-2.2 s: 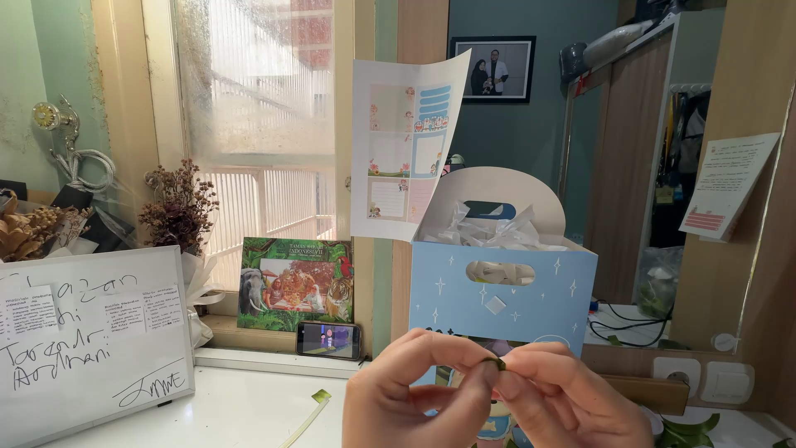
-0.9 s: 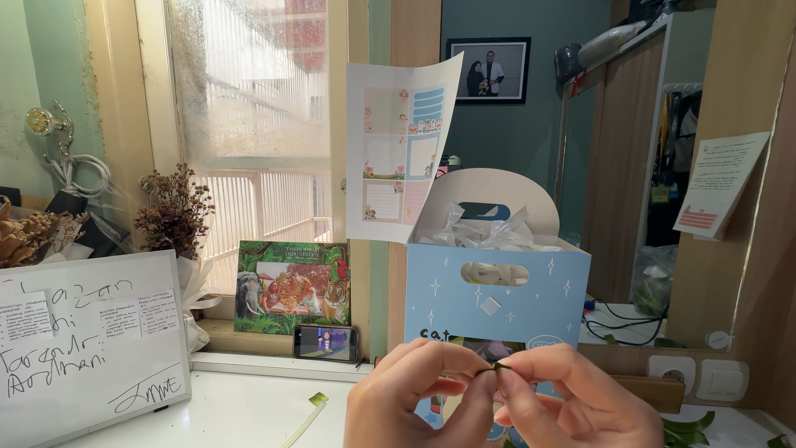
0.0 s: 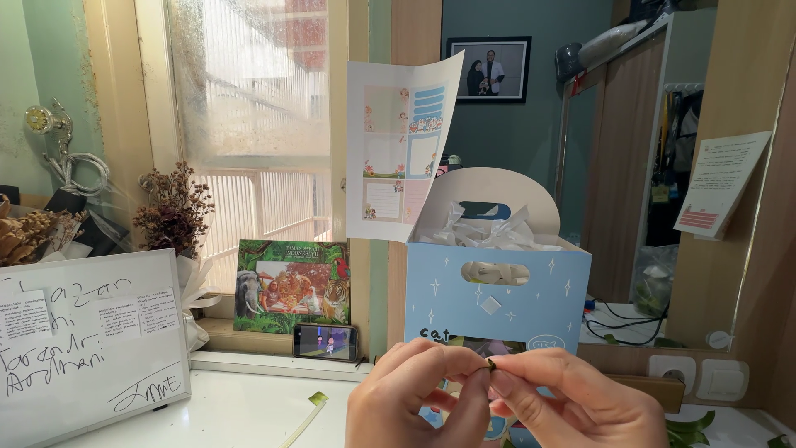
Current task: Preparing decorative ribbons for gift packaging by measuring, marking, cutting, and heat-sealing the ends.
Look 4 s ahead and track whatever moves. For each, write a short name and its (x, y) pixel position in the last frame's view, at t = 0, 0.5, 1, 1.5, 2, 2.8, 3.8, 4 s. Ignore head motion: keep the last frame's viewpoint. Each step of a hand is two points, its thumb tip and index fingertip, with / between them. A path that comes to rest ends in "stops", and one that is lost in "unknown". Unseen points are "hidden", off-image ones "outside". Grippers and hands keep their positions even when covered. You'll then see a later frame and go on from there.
left hand: (477, 378)/(492, 377) (472, 372)/(488, 378) (480, 372)/(491, 368) (485, 377)/(491, 377) (479, 373)/(495, 371) (494, 371)/(499, 368) (473, 372)/(488, 366) (459, 369)/(474, 373)
right hand: (494, 383)/(488, 361) (497, 380)/(489, 357) (502, 375)/(491, 366) (504, 383)/(496, 372) (504, 396)/(498, 369) (497, 390)/(499, 354) (486, 399)/(480, 355) (491, 376)/(476, 369)

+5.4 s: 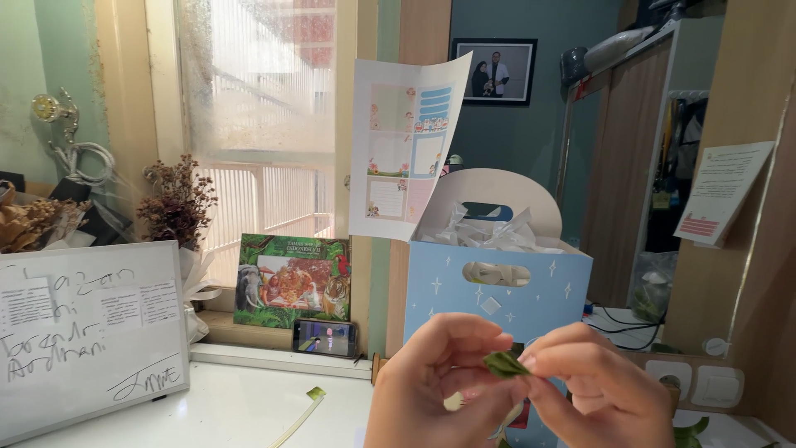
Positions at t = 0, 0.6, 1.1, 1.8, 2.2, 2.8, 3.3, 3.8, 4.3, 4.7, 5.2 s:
folded green ribbon leaf: (505, 365) (521, 377) (524, 385) hidden hidden (484, 384) (478, 395) (478, 416) (476, 422) (485, 417) (495, 404)
left hand: (529, 384)/(503, 343) (524, 385)/(528, 391) (499, 384)/(515, 397) (504, 390)/(516, 411) (500, 391)/(510, 411) (486, 392)/(473, 400) (481, 399)/(486, 403) (468, 422)/(487, 394) (482, 434)/(488, 419) (468, 422)/(483, 399) (489, 410)/(490, 412)
right hand: (529, 379)/(527, 370) (537, 382)/(534, 379) (528, 389)/(525, 384) (518, 404)/(516, 392) (515, 400)/(514, 399) (505, 393)/(503, 388) (494, 397)/(493, 405) (496, 419)/(495, 416) (496, 414)/(495, 419) (501, 411)/(504, 414) (508, 400)/(515, 407)

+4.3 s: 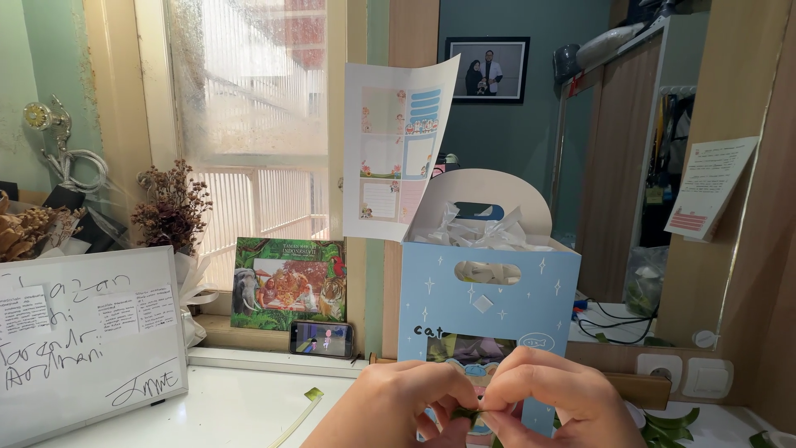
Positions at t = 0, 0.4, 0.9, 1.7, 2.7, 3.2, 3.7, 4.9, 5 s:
folded green ribbon leaf: (465, 414) (474, 409) (482, 396) (493, 388) (515, 378) (502, 385) (503, 392) (495, 391) (495, 391)
left hand: (471, 425)/(477, 411) (457, 414)/(472, 391) (476, 401)/(477, 404) (465, 391)/(480, 396) (507, 367)/(511, 382) (517, 394)/(516, 378) (510, 394)/(507, 394) (499, 396)/(497, 393) (499, 395)/(499, 393)
right hand: (485, 406)/(483, 410) (489, 403)/(492, 406) (496, 392)/(502, 399) (505, 388)/(509, 391) (531, 380)/(533, 383) (530, 382)/(525, 386) (521, 388)/(519, 391) (511, 384)/(509, 397) (511, 383)/(508, 398)

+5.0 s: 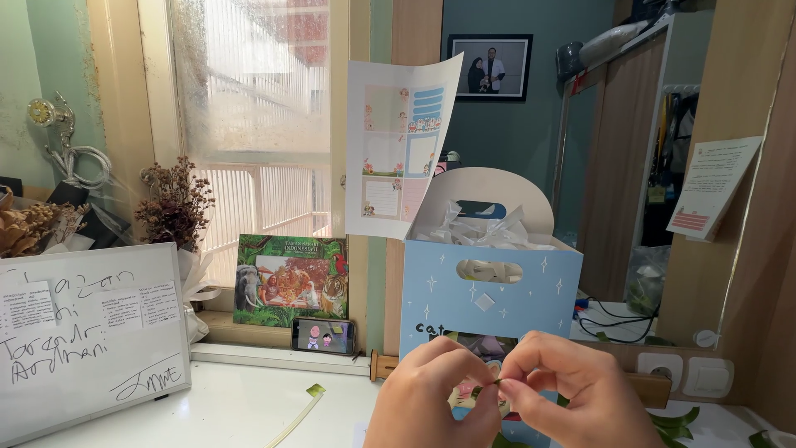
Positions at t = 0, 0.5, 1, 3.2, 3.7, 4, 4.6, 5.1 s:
folded green ribbon leaf: (488, 387) (491, 378) (498, 376) (450, 367) (460, 367) (459, 364) (467, 370) (463, 364)
red and blue lighter: hidden hidden hidden hidden (526, 392) (524, 383) (525, 370) (511, 375)
left hand: (491, 391)/(491, 389) (500, 382)/(499, 382) (497, 385)/(498, 388) (440, 368)/(448, 373) (456, 368)/(459, 378) (451, 372)/(456, 374) (462, 374)/(464, 382) (455, 368)/(461, 377)

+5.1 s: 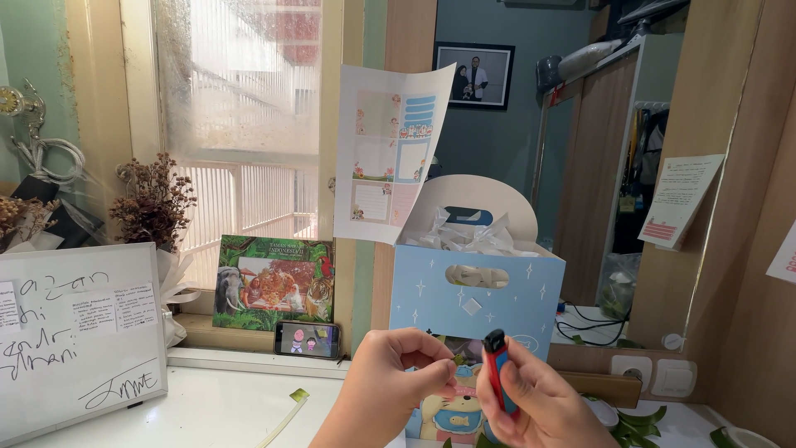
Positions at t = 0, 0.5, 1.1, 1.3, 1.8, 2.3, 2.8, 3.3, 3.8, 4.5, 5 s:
folded green ribbon leaf: (458, 361) (463, 364) (469, 370) (469, 370) (471, 373) (470, 374) (472, 375) (470, 374) (476, 380) (474, 389) (492, 370)
red and blue lighter: (500, 372) (506, 396) (507, 400) (511, 399) (505, 405) (508, 402) (507, 404) (527, 361) (540, 360) (525, 388) (573, 387)
left hand: (450, 364)/(455, 373) (455, 370)/(459, 378) (463, 375)/(468, 382) (460, 377)/(468, 383) (465, 377)/(471, 382) (465, 379)/(470, 384) (466, 380)/(472, 385) (464, 381)/(470, 385) (470, 387)/(474, 391) (470, 395)/(473, 397) (475, 354)/(485, 385)
right hand: (500, 360)/(480, 367) (495, 348)/(497, 418) (491, 355)/(499, 426) (500, 360)/(512, 424) (493, 361)/(508, 433) (494, 362)/(516, 428) (492, 363)/(514, 433) (511, 342)/(480, 368) (507, 351)/(484, 368) (479, 381)/(483, 397) (514, 367)/(518, 394)

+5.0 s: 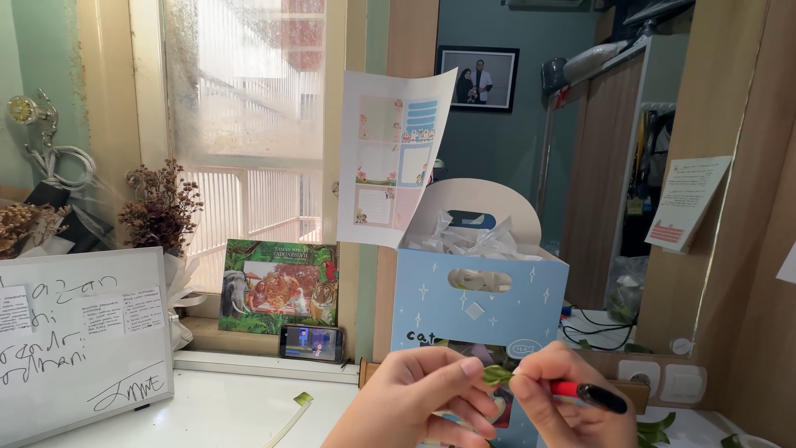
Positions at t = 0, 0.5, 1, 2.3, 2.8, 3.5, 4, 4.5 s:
folded green ribbon leaf: (496, 375) (482, 382) (490, 374) (483, 377) (465, 383) outside outside outside
red and blue lighter: (578, 392) (583, 400) (562, 411) (543, 382) (522, 378) outside outside outside
left hand: (480, 358)/(490, 390) (475, 374)/(473, 389) (487, 373)/(479, 368) (478, 377)/(488, 371) (452, 379)/(465, 364) outside outside outside
right hand: (519, 372)/(523, 398) (519, 397)/(513, 364) (498, 385)/(498, 387) (495, 372)/(491, 387) (477, 369)/(488, 394) outside outside outside

